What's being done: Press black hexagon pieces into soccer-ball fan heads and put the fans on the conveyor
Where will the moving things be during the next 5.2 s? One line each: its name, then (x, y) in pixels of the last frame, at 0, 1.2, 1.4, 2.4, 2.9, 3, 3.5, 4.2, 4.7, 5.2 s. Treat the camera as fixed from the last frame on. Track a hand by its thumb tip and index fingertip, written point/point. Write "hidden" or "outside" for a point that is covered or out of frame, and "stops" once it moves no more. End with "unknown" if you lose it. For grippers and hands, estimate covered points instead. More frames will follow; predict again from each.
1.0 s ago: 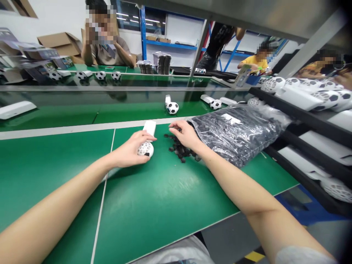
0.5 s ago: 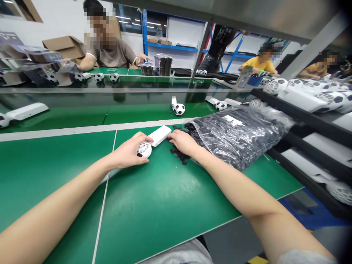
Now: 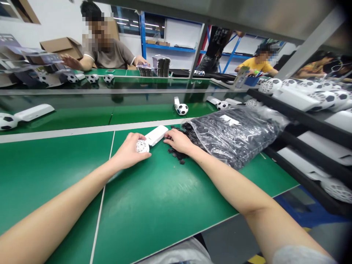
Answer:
white soccer-ball handheld fan: (150, 141) (151, 145) (151, 145) (153, 145) (153, 145) (154, 145) (145, 122) (148, 122) (147, 145) (153, 140)
black hexagon piece: (164, 139) (147, 154) (146, 154) (146, 154) (146, 154) (146, 154) hidden hidden hidden hidden
left hand: (150, 153)/(145, 140) (149, 156)/(150, 145) (150, 157)/(149, 144) (151, 157)/(150, 147) (150, 154)/(151, 147) (151, 153)/(151, 147) (141, 134)/(143, 121) (149, 133)/(146, 123) (147, 155)/(143, 145) (156, 148)/(149, 140)
right hand: (165, 141)/(165, 139) (148, 154)/(149, 153) (148, 154)/(149, 155) (152, 152)/(149, 154) (154, 152)/(150, 153) (154, 152)/(150, 153) (152, 160)/(150, 160) (151, 159)/(149, 159) (143, 189)/(139, 188) (152, 174)/(150, 174)

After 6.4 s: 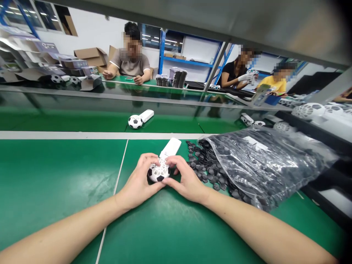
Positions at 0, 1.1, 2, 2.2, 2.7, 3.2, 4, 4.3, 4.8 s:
left hand: (164, 181)/(160, 166) (163, 181)/(162, 166) (163, 180)/(163, 165) (163, 180)/(163, 165) (163, 179)/(163, 165) (160, 181)/(172, 168) (161, 182)/(171, 168) (161, 182)/(170, 164) (161, 183)/(168, 161)
right hand: (165, 181)/(165, 165) (167, 182)/(166, 165) (166, 182)/(166, 165) (167, 182)/(166, 165) (168, 182)/(166, 169) (160, 210)/(174, 206) (158, 211)/(168, 204) stops

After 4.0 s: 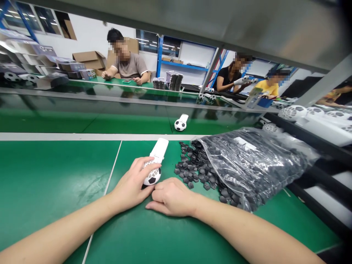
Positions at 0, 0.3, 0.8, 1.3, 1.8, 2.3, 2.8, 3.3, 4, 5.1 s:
black hexagon piece: hidden hidden hidden hidden hidden hidden (169, 165) (161, 170) (159, 171) hidden
left hand: (151, 181)/(161, 167) (151, 181)/(160, 163) (151, 182)/(158, 161) (151, 182)/(158, 161) (151, 182)/(158, 161) (153, 184)/(158, 161) (154, 185)/(158, 160) (157, 184)/(152, 166) (156, 182)/(151, 168) (155, 183)/(158, 161)
right hand: (147, 209)/(158, 203) (147, 209)/(158, 203) (147, 209)/(158, 203) (147, 208)/(158, 203) (147, 208)/(158, 203) (171, 175)/(175, 170) (175, 169)/(172, 170) (167, 170)/(163, 169) (160, 181)/(162, 180) (158, 182)/(163, 182)

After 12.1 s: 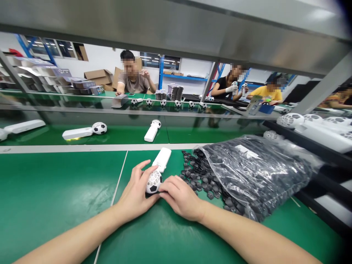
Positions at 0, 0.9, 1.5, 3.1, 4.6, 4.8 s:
white soccer-ball handheld fan: (158, 171) (156, 172) (156, 171) (186, 136) stops
white soccer-ball handheld fan: (15, 129) (15, 129) (15, 129) (60, 120) (157, 180) (156, 179)
left hand: (156, 192)/(158, 168) (170, 233)/(158, 244) (152, 194)/(162, 180) (67, 115)/(47, 109) (167, 189)/(164, 163) (166, 188)/(165, 165)
right hand: (162, 195)/(159, 193) (164, 213)/(161, 212) (159, 203)/(157, 206) (163, 190)/(154, 187) (165, 185)/(167, 185) (165, 185)/(168, 179)

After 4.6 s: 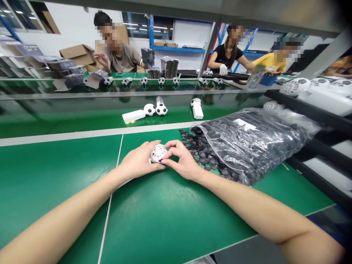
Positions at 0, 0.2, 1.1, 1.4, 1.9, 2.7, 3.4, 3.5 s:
white soccer-ball handheld fan: (152, 157) (151, 156) (148, 153) (150, 151) (147, 152) (149, 152) (158, 150) (159, 149)
black hexagon piece: (160, 161) (160, 159) (151, 161) (151, 159) (150, 159) (149, 160) hidden hidden
black hexagon piece: hidden hidden hidden (176, 150) (162, 160) (160, 163) (152, 164) (152, 164)
left hand: (165, 166)/(161, 142) (164, 165)/(161, 144) (145, 156)/(161, 144) (145, 155)/(162, 144) (162, 171)/(161, 144) (164, 168)/(164, 150) (163, 169)/(168, 151) (162, 169)/(165, 148)
right hand: (163, 162)/(164, 162) (162, 162)/(165, 156) (181, 152)/(181, 152) (180, 153)/(179, 155) (164, 161)/(163, 161) (162, 160)/(163, 149) (182, 150)/(181, 147) (182, 150)/(182, 147)

